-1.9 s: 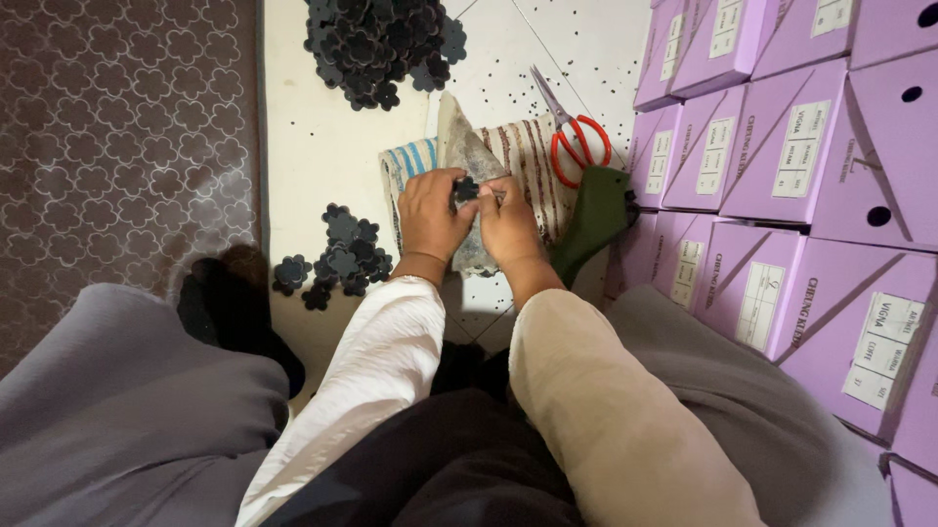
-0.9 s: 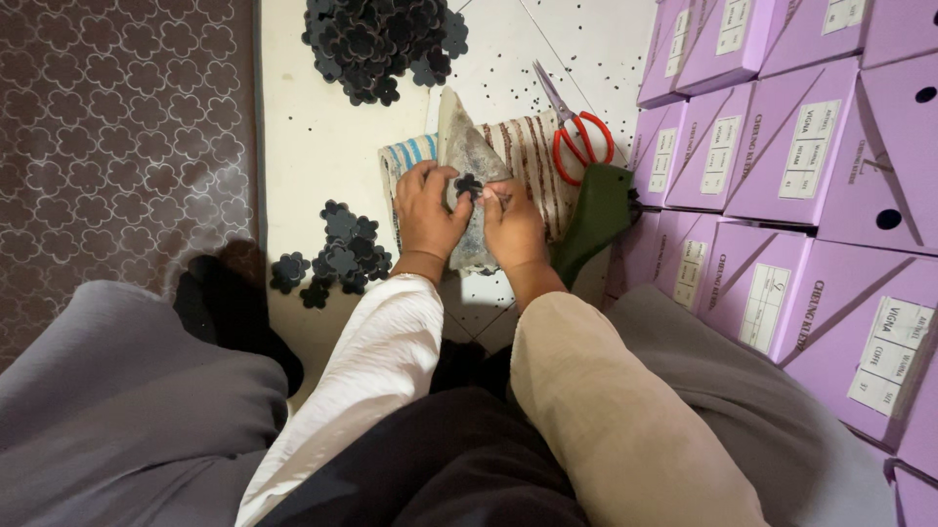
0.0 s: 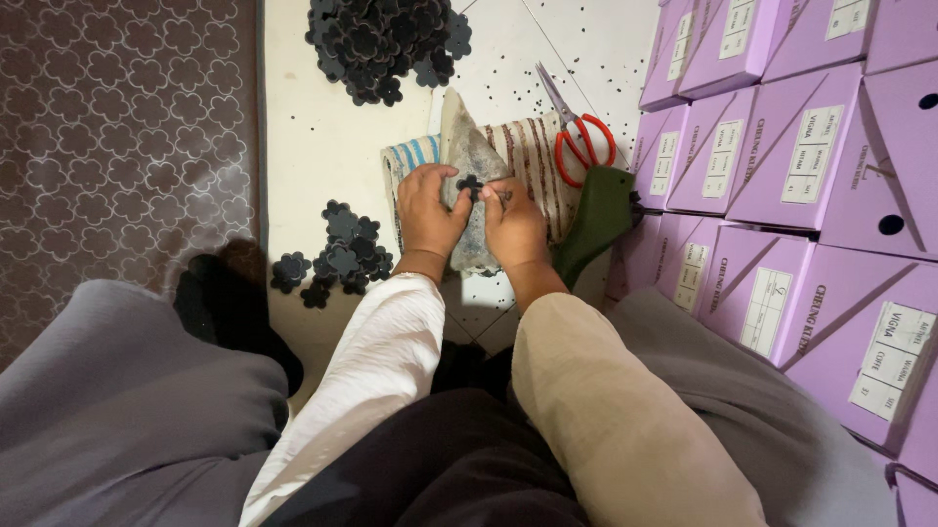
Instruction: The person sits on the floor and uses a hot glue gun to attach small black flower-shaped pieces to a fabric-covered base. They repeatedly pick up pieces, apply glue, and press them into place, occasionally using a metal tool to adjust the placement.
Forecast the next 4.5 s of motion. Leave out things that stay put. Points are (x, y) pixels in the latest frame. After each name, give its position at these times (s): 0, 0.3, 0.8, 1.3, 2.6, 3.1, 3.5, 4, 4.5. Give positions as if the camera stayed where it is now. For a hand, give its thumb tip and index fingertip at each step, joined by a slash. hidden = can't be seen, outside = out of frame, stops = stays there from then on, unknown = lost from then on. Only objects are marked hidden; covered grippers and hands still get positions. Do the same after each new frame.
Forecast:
green plastic shoe last: (599, 215) (599, 215) (599, 215) (599, 215) (590, 208) (530, 161) (535, 152) (563, 140) (542, 165)
left hand: (466, 194)/(453, 175) (458, 188)/(452, 172) (472, 201)/(461, 173) (478, 186)/(480, 172) (479, 187)/(481, 176) stops
right hand: (488, 191)/(493, 188) (488, 189)/(492, 186) (483, 190)/(488, 187) (496, 186)/(537, 162) (555, 213)/(575, 219) (499, 210)/(548, 167) (491, 209)/(546, 163) (493, 193)/(529, 158) (493, 214)/(519, 188)

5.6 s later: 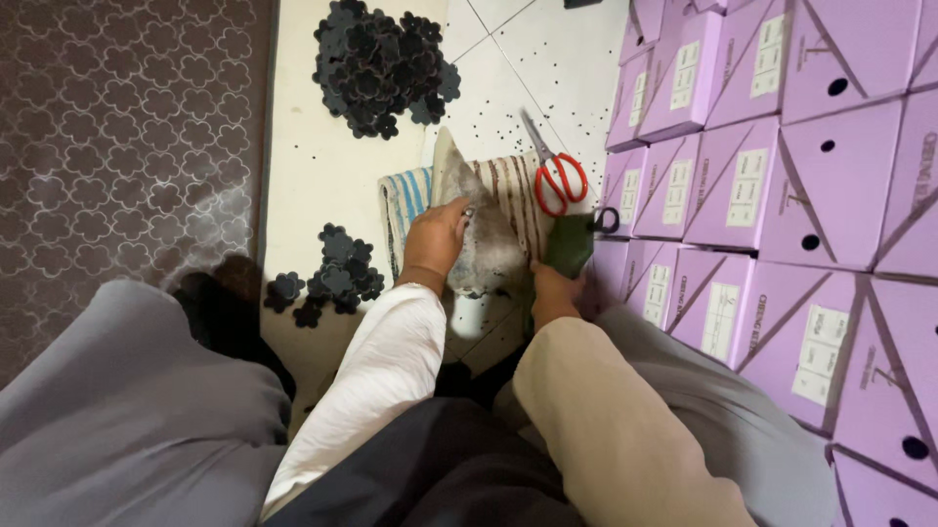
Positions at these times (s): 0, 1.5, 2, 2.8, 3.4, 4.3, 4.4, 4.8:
green plastic shoe last: (563, 255) (549, 278) stops
thin metal hole punch: (467, 214) (475, 220) (484, 216) (689, 183) (728, 202) (647, 212) (648, 219) (653, 241)
black flower-shaped piece: hidden (459, 213) (469, 205) (643, 132) (709, 166) (566, 95) (522, 116) hidden
left hand: (464, 218)/(466, 203) (457, 219)/(452, 208) (458, 205)/(458, 203) (635, 152)/(624, 139) (697, 180)/(693, 161) (564, 109)/(563, 88) (518, 120)/(521, 118) (374, 204)/(369, 208)
right hand: (535, 260)/(573, 264) (476, 225)/(476, 217) (489, 218)/(492, 216) (697, 202)/(710, 213) (717, 230)/(732, 213) (669, 240)/(658, 247) (670, 250)/(658, 251) (674, 272)/(665, 283)

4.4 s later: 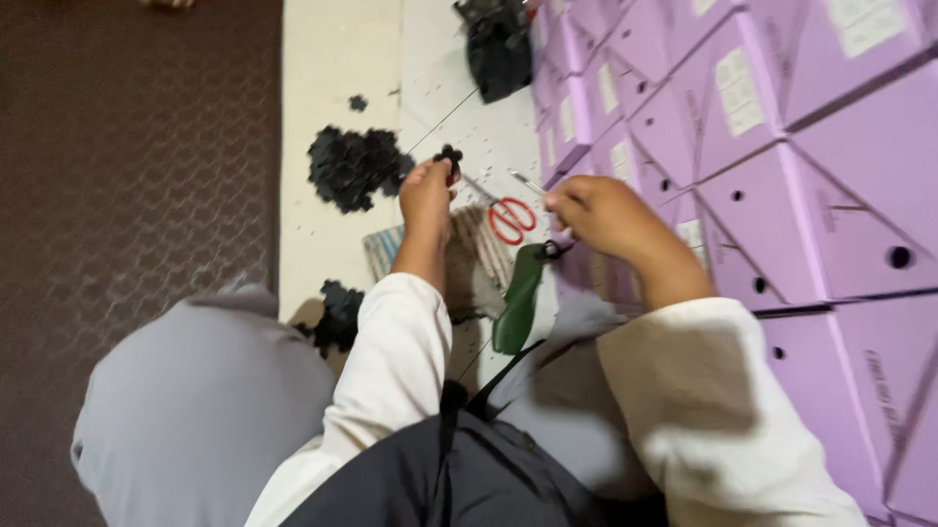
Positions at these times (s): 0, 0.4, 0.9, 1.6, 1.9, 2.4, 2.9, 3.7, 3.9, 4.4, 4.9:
thin metal hole punch: (531, 186) (534, 196) (542, 197) (542, 203) (530, 206) (520, 206) (519, 208) (515, 212) (514, 214) (473, 244) (444, 274)
black flower-shaped piece: hidden hidden hidden hidden hidden hidden (320, 317) (432, 268) stops
left hand: (445, 162)/(449, 161) (367, 265)/(364, 270) (321, 239)/(308, 233) (358, 332)/(337, 312) (355, 330)/(334, 315) (332, 316)/(327, 307) (312, 317)/(305, 322) (427, 274)/(429, 269) (422, 291)/(419, 272) (428, 277)/(403, 270) (429, 274)/(408, 274)
right hand: (550, 200)/(551, 210) (552, 211)/(558, 227) (564, 211)/(564, 223) (562, 215)/(565, 225) (551, 217)/(557, 225) (543, 218)/(548, 225) (542, 219)/(547, 224) (536, 222)/(544, 225) (534, 224)/(543, 230) (490, 248)/(495, 247) (458, 279)/(459, 279)

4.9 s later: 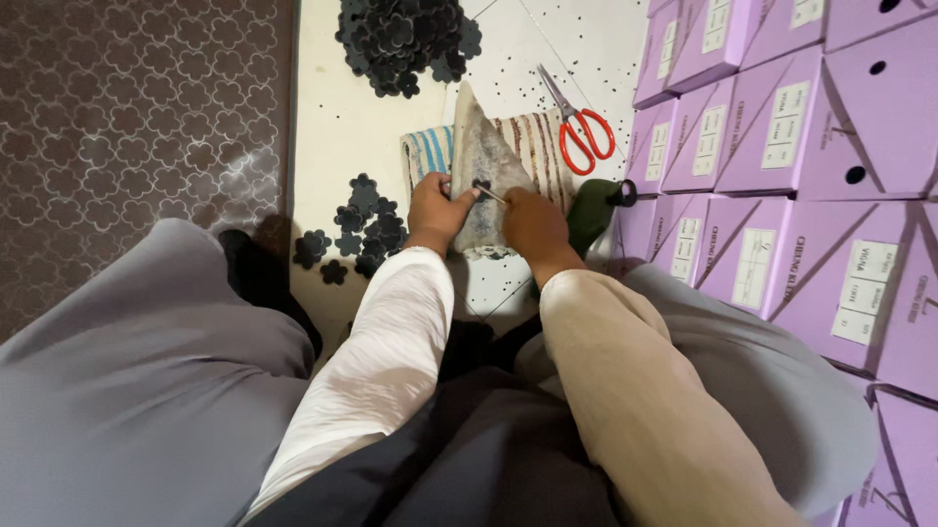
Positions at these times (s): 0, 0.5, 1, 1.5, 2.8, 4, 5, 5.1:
right hand: (509, 205)/(508, 204) (509, 208)/(509, 208) (513, 209)/(509, 211) (510, 210)/(506, 211) (506, 208)/(505, 211) (499, 198)/(497, 183) (502, 190)/(499, 174) (498, 190)/(502, 172)

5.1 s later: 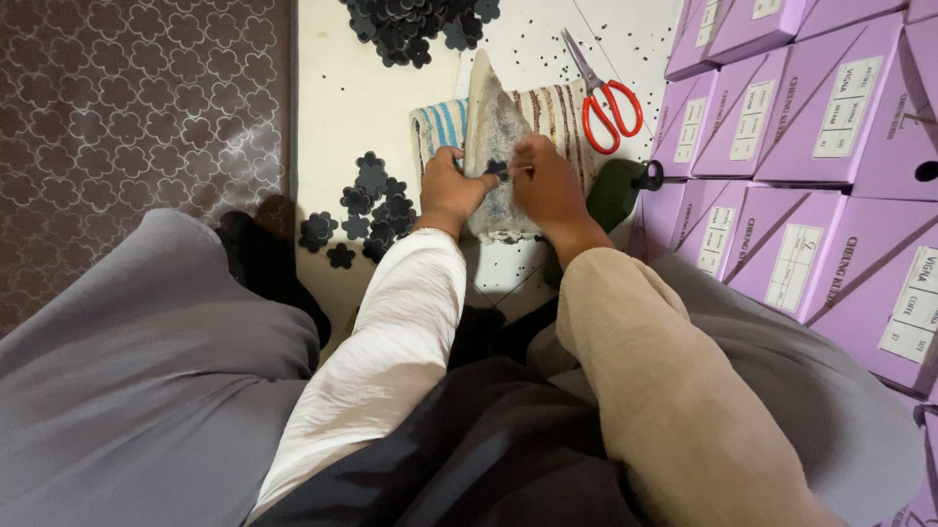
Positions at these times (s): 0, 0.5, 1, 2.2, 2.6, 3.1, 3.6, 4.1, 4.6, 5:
green plastic shoe last: (610, 196) (610, 196) (610, 196) (610, 196) (610, 196) (599, 206) (600, 208) (604, 201) (625, 182) (568, 177)
left hand: (496, 180)/(461, 158) (495, 181)/(459, 158) (494, 180)/(458, 157) (506, 178)/(506, 171) (512, 175)/(511, 165) (511, 174)/(508, 163) stops
right hand: (516, 168)/(522, 148) (515, 169)/(522, 156) (512, 171)/(514, 161) (502, 181)/(494, 137) (531, 174)/(577, 128) (576, 211)/(593, 229) (574, 211)/(581, 223) (579, 208)/(594, 219) (611, 183)/(637, 178) (546, 187)/(593, 168)

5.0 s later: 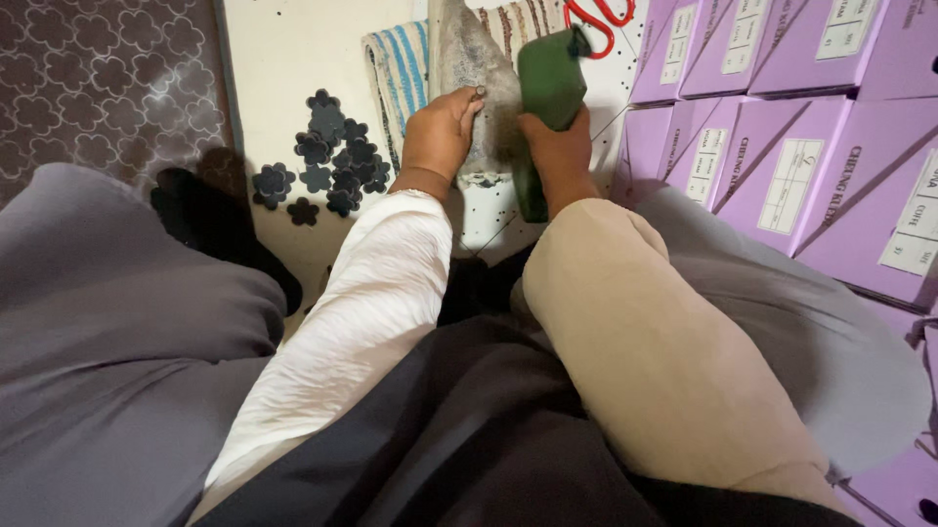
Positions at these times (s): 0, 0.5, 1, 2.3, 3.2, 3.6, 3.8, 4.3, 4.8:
green plastic shoe last: (547, 105) (542, 104) (527, 50) (533, 39) (497, 99) (544, 56) (564, 8) (569, 111) (555, 114)
right hand: (523, 118)/(573, 94) (517, 135)/(569, 98) (489, 113)/(545, 54) (495, 107)/(561, 48) (481, 140)/(528, 86) (509, 92)/(577, 41) (501, 90)/(581, 22) (553, 96)/(582, 98) (559, 83)/(573, 101)

